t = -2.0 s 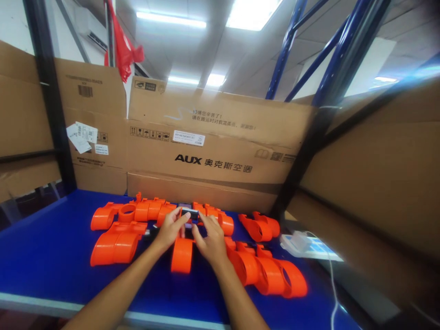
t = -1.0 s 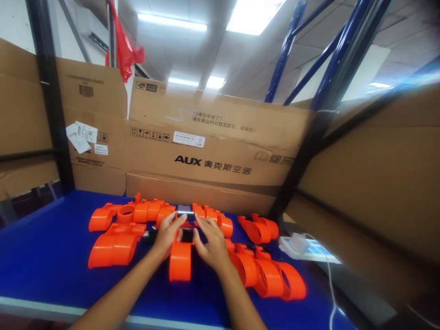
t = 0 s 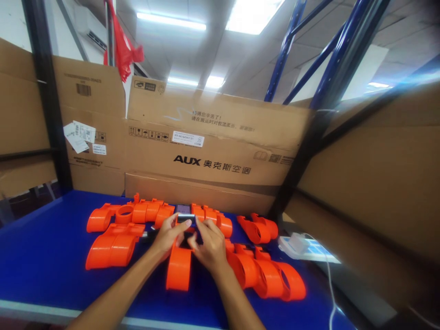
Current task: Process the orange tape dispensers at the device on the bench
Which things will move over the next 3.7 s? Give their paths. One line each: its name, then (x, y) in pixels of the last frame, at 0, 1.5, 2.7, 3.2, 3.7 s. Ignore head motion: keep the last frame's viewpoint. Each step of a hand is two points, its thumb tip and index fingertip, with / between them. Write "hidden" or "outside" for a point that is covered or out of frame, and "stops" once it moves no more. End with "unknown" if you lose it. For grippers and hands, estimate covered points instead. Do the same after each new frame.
orange tape dispenser: (179, 260) (176, 257) (175, 252) (162, 235) (167, 242)
small black roller: (186, 220) (180, 218) (196, 218) (188, 232) (183, 234)
left hand: (191, 222)/(187, 221) (182, 215)/(179, 219) (180, 213)/(180, 218) (163, 201)/(165, 204) (170, 206)/(170, 214)
right hand: (196, 231)/(193, 215) (208, 225)/(204, 218) (199, 223)/(200, 215) (186, 233)/(183, 226) (178, 238)/(179, 233)

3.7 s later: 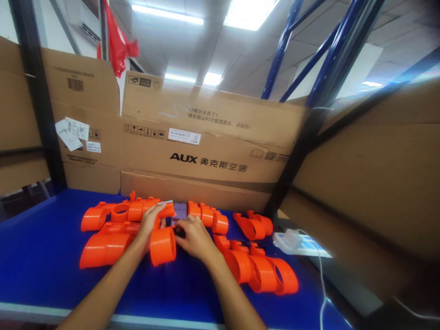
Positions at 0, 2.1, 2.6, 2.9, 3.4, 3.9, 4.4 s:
orange tape dispenser: (163, 239) hidden (148, 230) (155, 228) (167, 224) (178, 223) (238, 218)
right hand: (174, 235)/(175, 231) (193, 220)/(192, 222) (171, 239)/(170, 239) (174, 237)/(174, 234) (169, 251)/(175, 216) (182, 230)/(183, 214) (235, 207)/(240, 209)

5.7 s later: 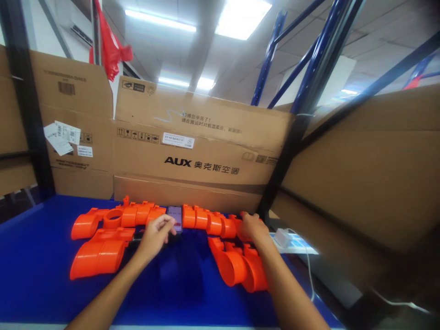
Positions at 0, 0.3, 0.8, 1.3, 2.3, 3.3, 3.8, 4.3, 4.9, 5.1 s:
orange tape dispenser: (244, 230) (244, 230) (237, 209) (182, 220) (172, 248) (174, 250) (163, 252) (164, 250) (166, 247) (168, 248)
small black roller: hidden hidden (235, 198) (177, 200) (181, 211) (180, 212) (174, 211) (175, 211) (177, 211) (179, 212)
left hand: (174, 219)/(176, 222) (175, 220)/(177, 223) (175, 219)/(177, 223) (168, 215)/(171, 205) (174, 218)/(176, 216) (176, 221)/(179, 215) (167, 218)/(168, 220) unknown
right hand: (244, 224)/(245, 215) (244, 224)/(245, 217) (233, 206)/(242, 205) (177, 229)/(189, 227) (187, 222)/(186, 227) (188, 224)/(189, 235) (189, 221)/(187, 226) (189, 229)/(185, 220) (184, 224)/(184, 210) (184, 222)/(185, 206)

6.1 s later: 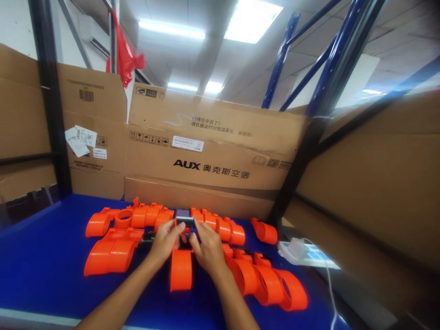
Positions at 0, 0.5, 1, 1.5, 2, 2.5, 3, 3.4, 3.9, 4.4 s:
orange tape dispenser: (181, 262) (183, 260) (181, 262) (182, 264) (173, 264) (175, 265) (180, 267) (177, 264) (166, 249) (172, 255)
small black roller: (185, 223) (184, 219) (183, 223) (185, 225) (181, 222) (183, 224) (187, 227) (192, 225) (200, 232) hidden
left hand: (184, 223)/(186, 229) (183, 219)/(186, 228) (184, 221)/(185, 230) (186, 225)/(187, 230) (180, 222)/(179, 235) (183, 225)/(182, 231) (186, 227)/(187, 230) (183, 222)/(183, 229) (170, 212)/(171, 221) (175, 217)/(174, 229)
right hand: (193, 231)/(190, 218) (194, 232)/(190, 218) (192, 233)/(189, 222) (195, 234)/(192, 225) (212, 225)/(206, 228) (208, 229)/(205, 224) (193, 235)/(190, 223) (198, 231)/(194, 220) (197, 230)/(195, 225) (196, 228)/(194, 237)

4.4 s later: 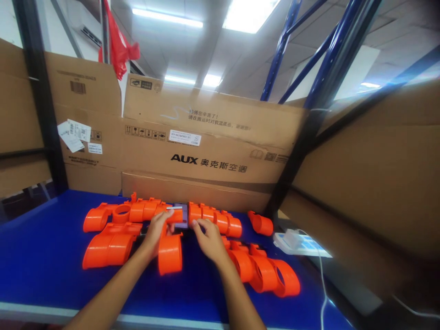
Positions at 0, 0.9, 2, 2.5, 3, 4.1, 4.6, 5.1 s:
orange tape dispenser: (170, 247) (182, 257) hidden (146, 228) (166, 226) (120, 217) (70, 252) (73, 256)
left hand: (173, 210)/(172, 223) (187, 223)/(188, 224) unknown
right hand: (193, 221)/(192, 230) (195, 217)/(192, 215) (193, 221)/(191, 222) (171, 230)/(167, 230) (181, 223)/(177, 213) (200, 218)/(193, 213) (207, 209)/(205, 206) (216, 208)/(212, 204)

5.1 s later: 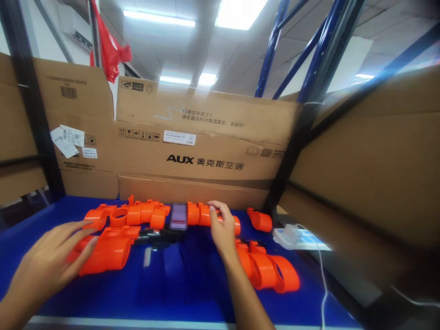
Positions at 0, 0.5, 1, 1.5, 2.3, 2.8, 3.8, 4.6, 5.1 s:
orange tape dispenser: (245, 263) (245, 263) (231, 248) (231, 232) (214, 223) (236, 259) (237, 255) stops
orange tape dispenser: (263, 270) (263, 270) (263, 270) (263, 270) (263, 270) (260, 264) (258, 257) (203, 235) (174, 248)
right hand: (213, 207)/(209, 203) (233, 257)/(237, 247) (241, 246)/(241, 241) (241, 234)/(240, 224) (219, 221)/(220, 214) (243, 245)/(250, 240) (254, 238)/(259, 243) (204, 240)/(210, 231) (205, 209)/(200, 210)

